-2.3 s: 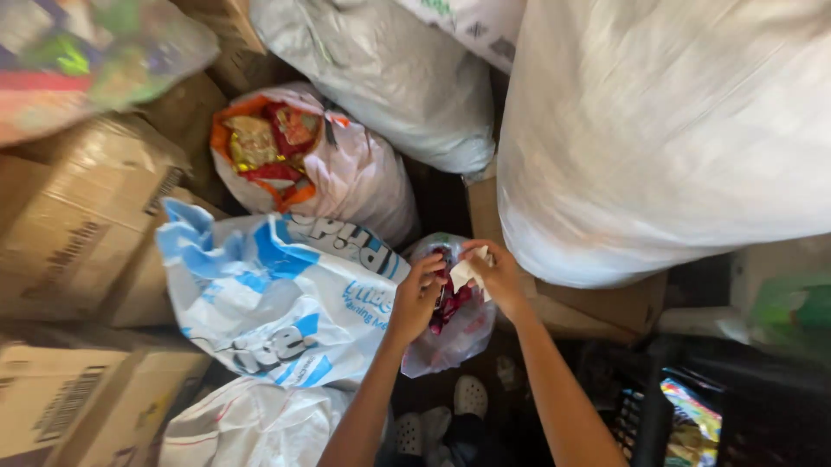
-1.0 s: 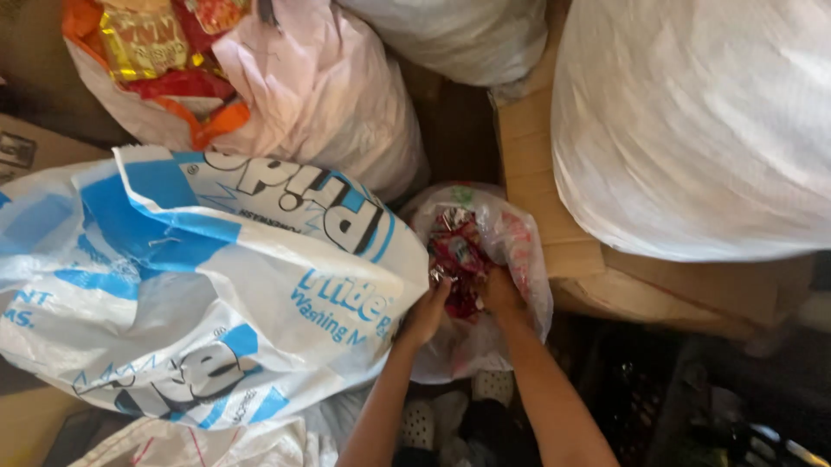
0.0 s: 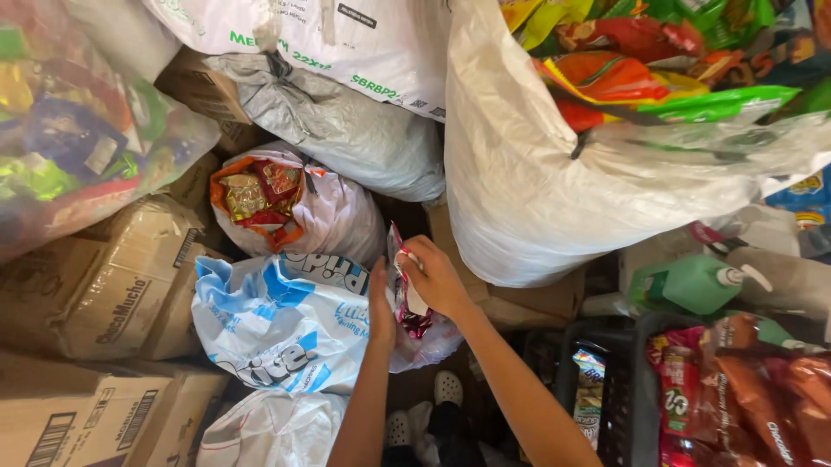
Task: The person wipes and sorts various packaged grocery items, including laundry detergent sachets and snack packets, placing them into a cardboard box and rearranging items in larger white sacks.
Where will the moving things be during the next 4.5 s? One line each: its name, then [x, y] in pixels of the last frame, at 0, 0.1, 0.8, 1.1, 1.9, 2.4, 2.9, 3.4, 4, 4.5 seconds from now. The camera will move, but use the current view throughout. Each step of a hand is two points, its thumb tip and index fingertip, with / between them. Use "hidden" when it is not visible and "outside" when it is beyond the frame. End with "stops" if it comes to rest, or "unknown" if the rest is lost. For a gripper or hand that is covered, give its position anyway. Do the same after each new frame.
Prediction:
pink Surf detergent sachet: [403, 285] [401, 280] [318, 227] [301, 225] [241, 150] [219, 183] [206, 183] [271, 171] [275, 199] [258, 212]
small white wiping cloth: [415, 296] [418, 287] [323, 270] [266, 260] [198, 251] [183, 283] [249, 287] [267, 229] [276, 164] [317, 168]
left hand: [383, 270]/[381, 256] [367, 249]/[373, 232] [262, 228]/[278, 201] [235, 218]/[281, 174] [184, 165]/[210, 126] [122, 139]/[193, 106] [75, 141]/[146, 102] [199, 191]/[228, 160] [235, 196]/[236, 173] [224, 215]/[193, 160]
right hand: [400, 260]/[401, 261] [395, 257]/[394, 253] [315, 313]/[275, 268] [294, 255]/[256, 257] [207, 228]/[192, 234] [221, 308]/[209, 312] [276, 281]/[253, 289] [273, 211]/[263, 216] [292, 149]/[274, 145] [304, 147]/[301, 156]

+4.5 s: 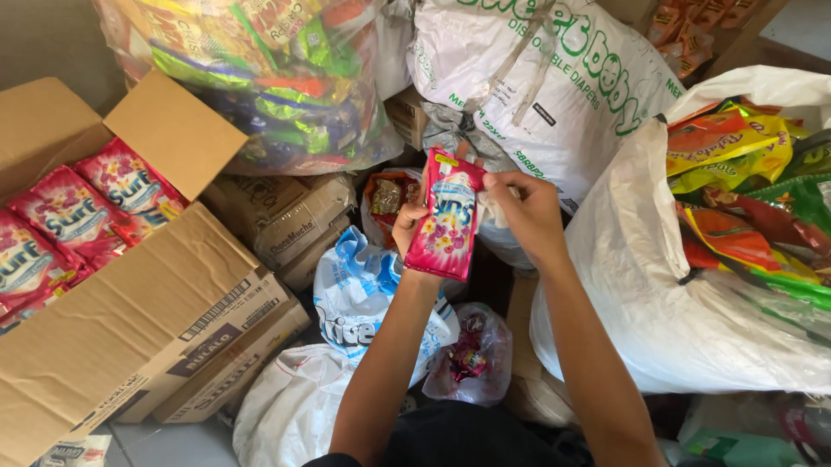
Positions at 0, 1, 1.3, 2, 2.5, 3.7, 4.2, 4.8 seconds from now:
pink Surf detergent sachet: [445, 214] [448, 221] [447, 215] [441, 219] [441, 208] [434, 194] [445, 212] [445, 204]
small white wiping cloth: [493, 204] [478, 175] [467, 150] [479, 158] [483, 162] [438, 233] [470, 187] [449, 231]
left hand: [425, 206]/[428, 167] [404, 189]/[442, 169] [403, 163]/[458, 150] [396, 181]/[448, 173] [408, 169]/[454, 163] [395, 171]/[423, 130] [429, 173]/[467, 167] [412, 189]/[442, 177]
right hand: [493, 187]/[487, 192] [482, 194]/[463, 179] [441, 224]/[438, 170] [465, 209]/[458, 166] [471, 220]/[456, 184] [436, 290]/[424, 267] [456, 201]/[457, 145] [440, 261]/[424, 233]

